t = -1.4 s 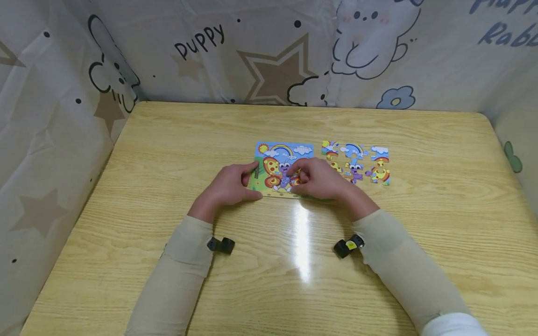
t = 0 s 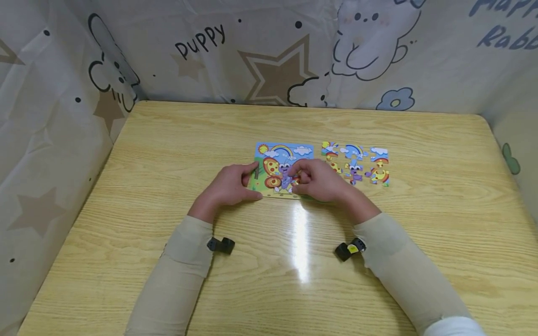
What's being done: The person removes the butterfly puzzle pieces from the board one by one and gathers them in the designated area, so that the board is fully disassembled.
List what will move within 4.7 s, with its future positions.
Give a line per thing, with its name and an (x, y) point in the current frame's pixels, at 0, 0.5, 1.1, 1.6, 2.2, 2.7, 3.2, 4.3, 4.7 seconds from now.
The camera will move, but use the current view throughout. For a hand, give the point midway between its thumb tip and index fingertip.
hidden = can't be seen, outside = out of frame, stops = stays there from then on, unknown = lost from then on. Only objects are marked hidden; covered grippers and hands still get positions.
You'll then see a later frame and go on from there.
puzzle piece with purple butterfly body: (284, 185) (293, 185) (318, 186) (337, 191) (352, 197) (352, 197) (351, 196) hidden hidden
right hand: (289, 183) (299, 182) (323, 185) (342, 189) (357, 194) (357, 195) (353, 195) (305, 189) (301, 185)

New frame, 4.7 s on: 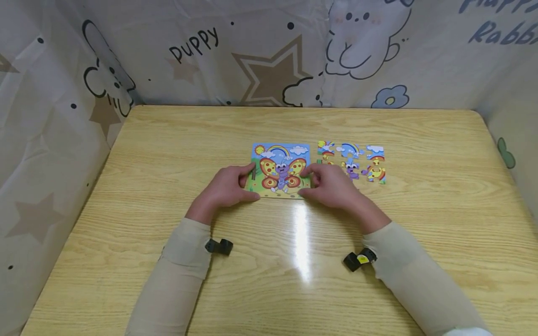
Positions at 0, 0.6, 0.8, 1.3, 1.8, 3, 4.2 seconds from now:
corner puzzle piece with orange wing: (298, 184) (297, 183) (297, 182) (300, 184) (317, 183) (364, 191) (375, 197)
right hand: (298, 185) (295, 184) (295, 184) (302, 185) (318, 185) (363, 194) (376, 199)

